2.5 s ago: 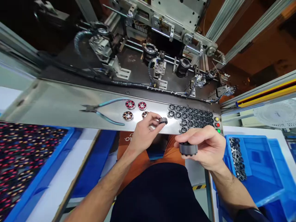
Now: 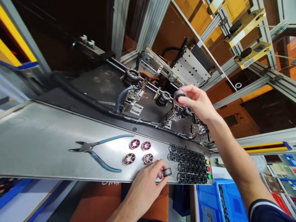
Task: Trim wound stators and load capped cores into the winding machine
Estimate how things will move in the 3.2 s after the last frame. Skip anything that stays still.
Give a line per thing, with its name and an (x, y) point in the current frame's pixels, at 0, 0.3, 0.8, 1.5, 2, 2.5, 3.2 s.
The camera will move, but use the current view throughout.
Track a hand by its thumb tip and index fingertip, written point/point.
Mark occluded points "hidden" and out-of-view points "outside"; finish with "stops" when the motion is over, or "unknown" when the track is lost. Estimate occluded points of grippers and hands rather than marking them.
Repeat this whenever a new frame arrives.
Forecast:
black-capped steel stator core: (179, 96) (166, 96) stops
black-capped steel stator core: (166, 172) (167, 173) (167, 175) (166, 174) (168, 179) (158, 173) outside
left hand: (163, 176)/(165, 173) (162, 178)/(166, 174) (162, 180)/(165, 176) (163, 180)/(165, 177) (162, 186)/(166, 178) (154, 178)/(154, 173) outside
right hand: (176, 100)/(178, 94) (167, 96)/(168, 92) (166, 97)/(169, 92) (165, 97)/(167, 93) (155, 67)/(153, 85) (163, 77)/(162, 74) outside

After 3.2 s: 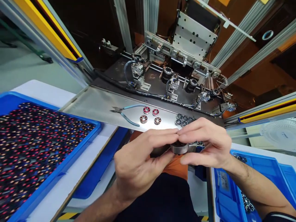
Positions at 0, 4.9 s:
black-capped steel stator core: (179, 147) (138, 59)
right hand: (176, 162)/(180, 138) (176, 66)/(163, 68)

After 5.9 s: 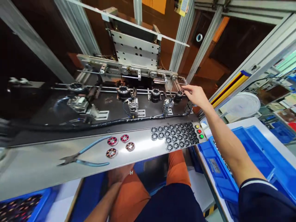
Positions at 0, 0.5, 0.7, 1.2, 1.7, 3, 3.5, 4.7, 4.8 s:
copper-wound stator: (111, 153) (111, 153) (111, 153) (94, 174) (162, 189) (170, 168) (164, 176) (168, 189) (167, 189)
left hand: (136, 157)/(131, 156) (112, 161)/(93, 157) (117, 153)/(95, 148) (109, 173)/(63, 174) (163, 193)/(160, 174) (150, 172)/(151, 175) (169, 175)/(165, 166) (170, 187)/(167, 174) (170, 186)/(166, 173)
right hand: (185, 94)/(181, 91) (205, 140)/(200, 135) (205, 141)/(199, 137) (205, 140)/(201, 137) (165, 192)/(163, 168) (169, 172)/(169, 163) (161, 185)/(170, 175) (167, 184)/(169, 182) (168, 183)/(170, 182)

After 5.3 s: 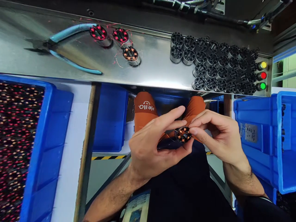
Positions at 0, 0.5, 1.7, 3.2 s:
copper-wound stator: (184, 134) (184, 137) (146, 142) (172, 150)
left hand: (190, 134)/(190, 111) (189, 135)/(190, 131) (156, 141)/(148, 139) (186, 150)/(175, 139)
right hand: (185, 134)/(188, 131) (187, 127)/(190, 129) (144, 142)/(145, 138) (181, 149)/(185, 151)

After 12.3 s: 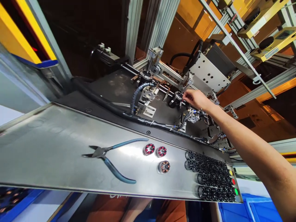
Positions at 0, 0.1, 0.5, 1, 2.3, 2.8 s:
right hand: (183, 99)/(183, 100) (183, 99)/(183, 100) (154, 72)/(163, 83) (152, 80)/(157, 81) (149, 78)/(156, 78) (152, 79)/(156, 79)

